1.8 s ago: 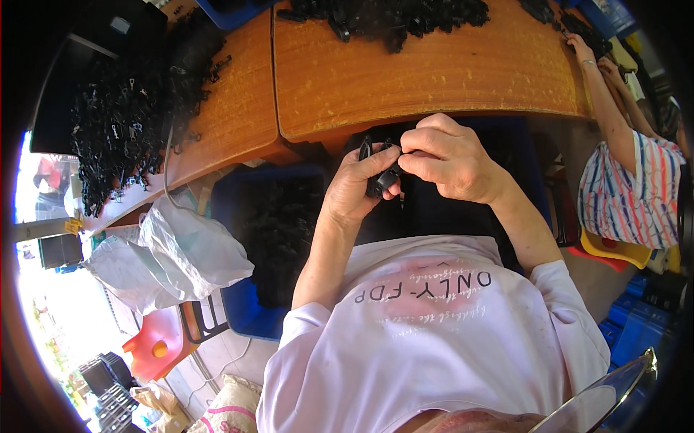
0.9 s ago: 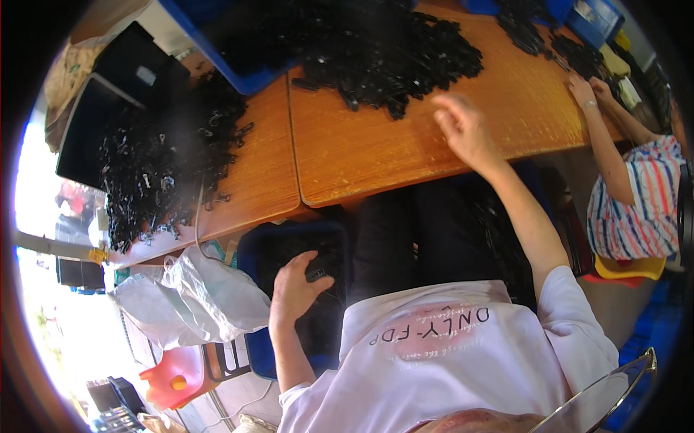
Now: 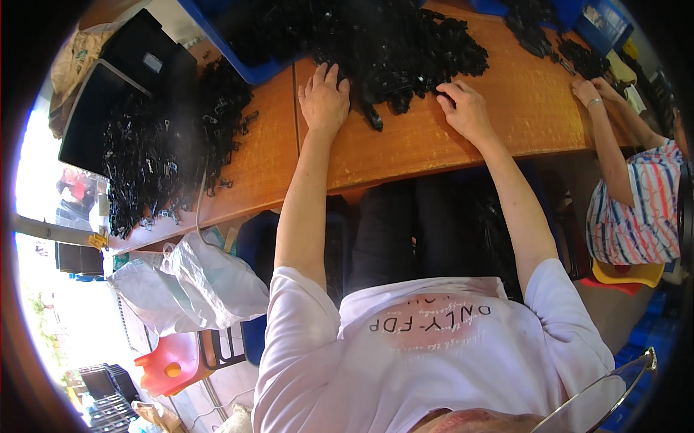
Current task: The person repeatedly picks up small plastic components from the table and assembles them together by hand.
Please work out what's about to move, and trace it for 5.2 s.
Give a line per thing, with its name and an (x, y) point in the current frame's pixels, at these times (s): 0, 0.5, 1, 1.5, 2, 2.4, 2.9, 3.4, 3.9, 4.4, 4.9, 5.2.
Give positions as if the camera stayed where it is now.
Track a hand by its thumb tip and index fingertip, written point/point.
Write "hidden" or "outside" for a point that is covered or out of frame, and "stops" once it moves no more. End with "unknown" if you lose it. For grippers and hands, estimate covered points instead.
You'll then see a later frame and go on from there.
black plastic clip: (371, 116) (375, 135) (380, 156) (392, 194) (391, 195) (382, 196) (369, 188) (299, 118) (357, 227) (386, 235) (385, 236) (389, 243)
small black plastic insert: hidden (447, 125) (446, 147) (411, 200) hidden hidden hidden hidden hidden hidden hidden hidden
black plastic clip: hidden hidden (318, 122) (318, 122) (318, 122) (318, 122) (318, 122) (343, 162) (368, 203) (398, 212) (391, 209) (395, 218)
left hand: (344, 80)/(333, 65) (381, 120)/(357, 112) (370, 167)/(371, 153) (400, 207)/(393, 183) (392, 206)/(393, 180) (392, 201)/(395, 182) (371, 187)/(374, 174) (316, 118)/(295, 121) (346, 197)/(352, 184) (381, 209)/(385, 196) (379, 211)/(380, 198) (384, 207)/(393, 206)
right hand: (441, 98)/(440, 89) (458, 127)/(455, 124) (454, 153)/(457, 152) (418, 204)/(421, 198) (412, 215)/(413, 210) (403, 229)/(399, 215) (405, 210)/(399, 199) (461, 106)/(455, 96) (468, 128)/(469, 125) (419, 198)/(428, 194) (409, 225)/(408, 220) (409, 224)/(408, 222)

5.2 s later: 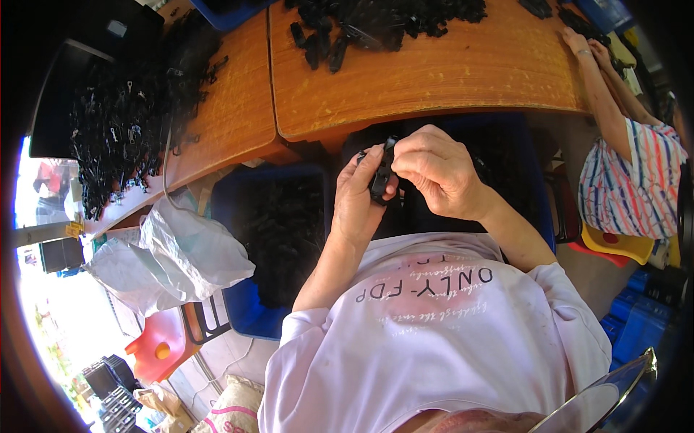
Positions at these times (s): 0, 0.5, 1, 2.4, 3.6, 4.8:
black plastic clip: (376, 191) (377, 198) (366, 163) (349, 158) (336, 175) hidden
black plastic clip: (386, 160) (388, 179) (400, 149) hidden hidden hidden
black plastic clip: hidden hidden hidden (367, 134) (357, 165) hidden
black plastic clip: hidden hidden hidden (295, 35) (295, 35) (357, 120)
small black plastic insert: hidden hidden hidden hidden (442, 39) (430, 77)
left hand: (373, 148)/(383, 147) (383, 158)/(396, 162) (392, 169)/(396, 150) (356, 134)/(359, 119) (354, 168)/(357, 160) (342, 124)/(338, 105)
right hand: (404, 167)/(404, 163) (409, 172)/(404, 173) (391, 144)/(390, 130) (429, 61)/(428, 58) (373, 206)/(365, 187) (432, 83)/(438, 80)

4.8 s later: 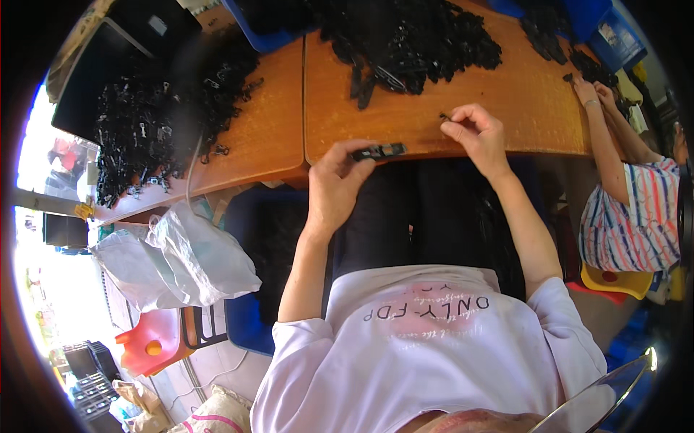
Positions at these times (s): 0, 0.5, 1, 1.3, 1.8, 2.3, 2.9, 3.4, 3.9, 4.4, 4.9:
black plastic clip: (378, 152) (392, 180) (390, 177) (361, 157) (347, 71) (343, 150) (376, 189) (372, 188) (381, 190) (360, 185) (338, 67)
small black plastic insert: (446, 117) (409, 182) hidden hidden hidden hidden hidden hidden hidden hidden hidden
black plastic clip: hidden hidden hidden hidden hidden (365, 139) (401, 175) (401, 185) (396, 208) (383, 177) hidden
left hand: (364, 154)/(362, 136) (397, 192)/(398, 168) (392, 184)/(397, 165) (370, 154)/(374, 146) (358, 74)/(342, 71) (366, 139)/(357, 129) (394, 179)/(395, 164) (391, 177)/(400, 170) (400, 179)/(409, 188) (385, 170)/(383, 171) (359, 72)/(338, 65)
right hand: (447, 123)/(453, 120) (412, 190)/(414, 185) (411, 204)/(407, 193) (401, 183)/(396, 166) (440, 94)/(438, 86) (444, 113)/(448, 111) (419, 184)/(422, 177) (424, 191)/(423, 183) (422, 199)/(416, 199) (460, 86)/(458, 80) (466, 100)/(461, 92)

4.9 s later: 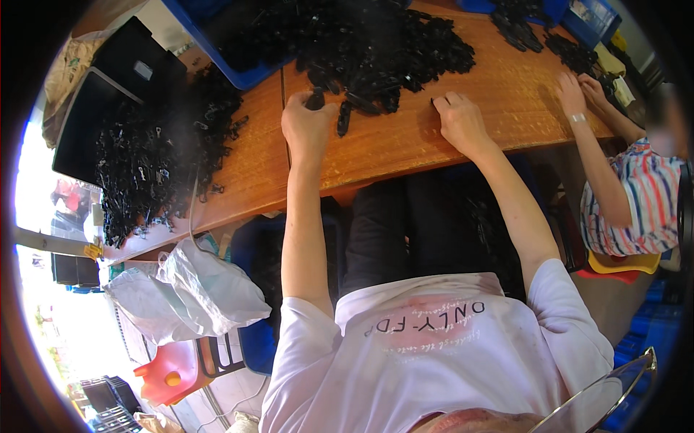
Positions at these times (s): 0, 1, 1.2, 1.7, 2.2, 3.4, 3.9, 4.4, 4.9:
black plastic clip: (314, 101) (370, 206) (372, 211) (367, 217) hidden hidden hidden hidden hidden
black plastic clip: (344, 119) (383, 193) (381, 192) hidden hidden hidden hidden hidden hidden
black plastic clip: hidden hidden hidden hidden (371, 104) (385, 178) (386, 178) (330, 114) (328, 100)
left hand: (336, 103)/(315, 98) (396, 199)/(386, 185) (393, 200)/(391, 187) (377, 202)/(390, 198) (326, 254)/(317, 240) (375, 173)/(385, 161) (380, 181)/(389, 166) (342, 118)/(338, 109) (313, 107)/(322, 95)
right hand: (445, 112)/(439, 105) (407, 196)/(406, 189) (401, 202)/(399, 193) (390, 234)/(380, 218) (394, 165)/(392, 156) (415, 174)/(417, 168) (401, 196)/(399, 188) (414, 144)/(398, 126) (425, 124)/(419, 111)

